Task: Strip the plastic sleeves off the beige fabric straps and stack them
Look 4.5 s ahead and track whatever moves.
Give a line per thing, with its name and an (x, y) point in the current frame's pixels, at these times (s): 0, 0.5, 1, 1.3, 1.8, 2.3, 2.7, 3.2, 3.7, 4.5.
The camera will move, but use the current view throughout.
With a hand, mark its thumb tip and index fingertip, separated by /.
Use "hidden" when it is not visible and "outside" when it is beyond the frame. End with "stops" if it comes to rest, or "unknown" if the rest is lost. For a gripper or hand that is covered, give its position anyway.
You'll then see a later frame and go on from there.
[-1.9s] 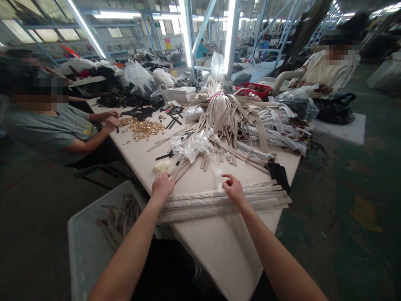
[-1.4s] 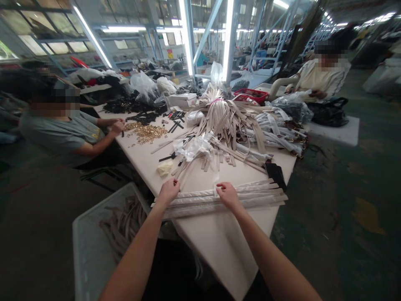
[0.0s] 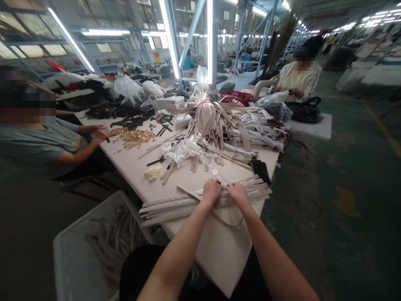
beige fabric strap: (227, 223) (204, 238) (200, 246) (202, 245) (206, 264) stops
clear plastic sleeve: (216, 176) (204, 181) (199, 187) (201, 186) (198, 185) (197, 185) (198, 185) stops
left hand: (221, 187)/(221, 184) (210, 194)/(203, 189) (208, 205)/(209, 205) (206, 199)/(206, 201) (200, 192)/(200, 193) stops
right hand: (227, 187)/(227, 189) (209, 196)/(210, 200) (208, 204)/(209, 210) (215, 200)/(210, 207) (213, 211)/(208, 231) (211, 212)/(208, 231) (210, 212)/(208, 231) stops

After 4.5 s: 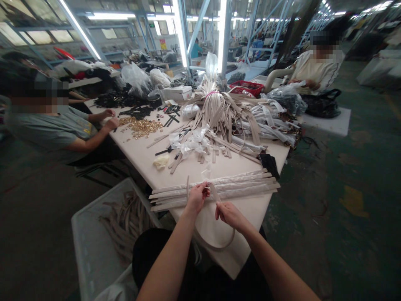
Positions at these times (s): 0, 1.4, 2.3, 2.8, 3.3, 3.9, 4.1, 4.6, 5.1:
beige fabric strap: (217, 247) (212, 249) (244, 248) (253, 237) (239, 211) (225, 206) (215, 199) (205, 197) (200, 196)
clear plastic sleeve: (207, 177) (210, 181) (195, 183) (200, 198) (177, 200) (184, 198) (179, 195) (177, 196) (180, 195)
left hand: (207, 182)/(210, 185) (215, 193)/(220, 196) (218, 199)/(221, 201) (217, 203)/(224, 205) (208, 194)/(213, 200) (216, 192)/(220, 198) (208, 188)/(213, 193) (215, 190)/(219, 196) (217, 189)/(222, 196)
right hand: (217, 202)/(217, 220) (218, 199)/(212, 203) (223, 202)/(223, 213) (232, 208)/(233, 217) (232, 205)/(234, 213) (232, 207)/(235, 214) (244, 209)/(246, 213) (243, 206)/(245, 212) (238, 202)/(240, 208)

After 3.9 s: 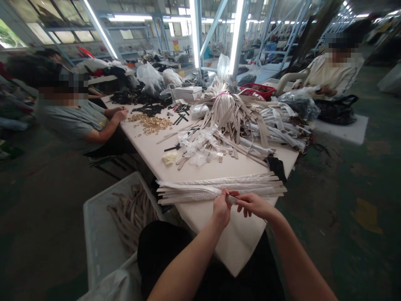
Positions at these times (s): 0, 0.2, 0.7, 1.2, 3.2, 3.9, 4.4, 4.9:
beige fabric strap: (233, 200) (224, 193) (214, 191) (210, 189) (215, 191) (215, 191) (215, 191) hidden
clear plastic sleeve: (194, 189) (190, 186) (188, 187) (191, 186) (206, 191) (206, 191) (206, 191) hidden
beige fabric strap: hidden hidden hidden hidden hidden (225, 173) (218, 177) (220, 183)
clear plastic sleeve: hidden hidden hidden hidden hidden (196, 153) (210, 195) (209, 199)
left hand: (223, 188)/(227, 195) (216, 184)/(220, 190) (222, 186)/(226, 193) (224, 186)/(228, 193) (217, 206)/(221, 205) (202, 164)/(202, 165) (210, 202)/(210, 208) (203, 237)/(202, 246)
right hand: (239, 204)/(240, 211) (250, 207)/(251, 212) (249, 204)/(250, 210) (245, 200)/(246, 206) unknown

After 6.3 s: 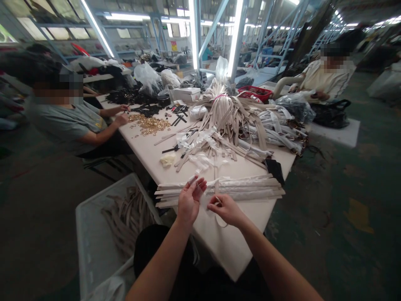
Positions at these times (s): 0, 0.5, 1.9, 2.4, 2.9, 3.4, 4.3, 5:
beige fabric strap: (218, 213) (224, 208) (225, 209) (219, 216) (216, 227) (215, 227) (216, 233) (216, 236)
left hand: (196, 184)/(196, 178) (173, 169)/(176, 167) unknown
right hand: (208, 207)/(210, 210) (228, 220)/(228, 221) (234, 202)/(237, 208) (220, 203)/(224, 210) (231, 203)/(224, 206) (230, 203)/(224, 202) (224, 205)/(221, 203) (223, 206)/(220, 205)

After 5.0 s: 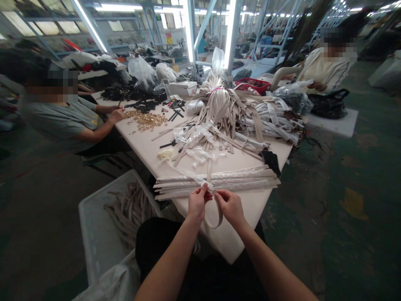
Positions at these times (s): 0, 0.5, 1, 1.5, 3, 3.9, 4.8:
beige fabric strap: (211, 222) (210, 223) (211, 224) (228, 226) (233, 214) (236, 211) (228, 199)
clear plastic sleeve: (193, 176) (193, 177) (193, 178) (190, 177) (188, 175) (189, 177) (182, 179)
left hand: (207, 185)/(209, 190) (207, 185)/(209, 189) (212, 191)/(209, 190) (211, 190)/(210, 192) (204, 186)/(210, 191) (213, 188)/(218, 194) (210, 186)/(216, 189)
right hand: (217, 195)/(214, 194) (216, 195)/(214, 195) (215, 196)/(217, 192) (217, 194)/(216, 198) (217, 200)/(217, 210) (220, 196)/(219, 206) (224, 198)/(226, 206)

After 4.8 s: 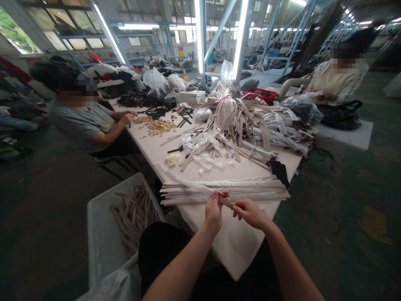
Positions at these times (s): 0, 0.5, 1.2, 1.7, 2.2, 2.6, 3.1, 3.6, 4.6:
beige fabric strap: (236, 208) (229, 203) (220, 194) (223, 186) (210, 189) stops
clear plastic sleeve: (190, 185) (185, 183) (191, 184) (213, 185) (205, 191) stops
beige fabric strap: hidden hidden hidden hidden hidden (235, 149) (234, 159) (243, 176) (237, 182)
clear plastic sleeve: hidden hidden hidden hidden (206, 164) (206, 164) (206, 164) (209, 161) (211, 186)
left hand: (218, 193)/(224, 197) (218, 193)/(224, 196) (231, 197)/(236, 199) (185, 188)/(186, 187) (214, 206)/(215, 209) (222, 207)/(223, 208) (220, 207)/(222, 207) (211, 170)/(214, 165) (208, 182)/(211, 178)
right hand: (231, 207)/(233, 215) (234, 208)/(236, 216) (232, 202)/(230, 204) (268, 194)/(271, 200) (249, 164)/(251, 164) (235, 158)/(239, 158) (243, 180)/(241, 177) (310, 195)/(306, 190) (224, 201)/(225, 204)

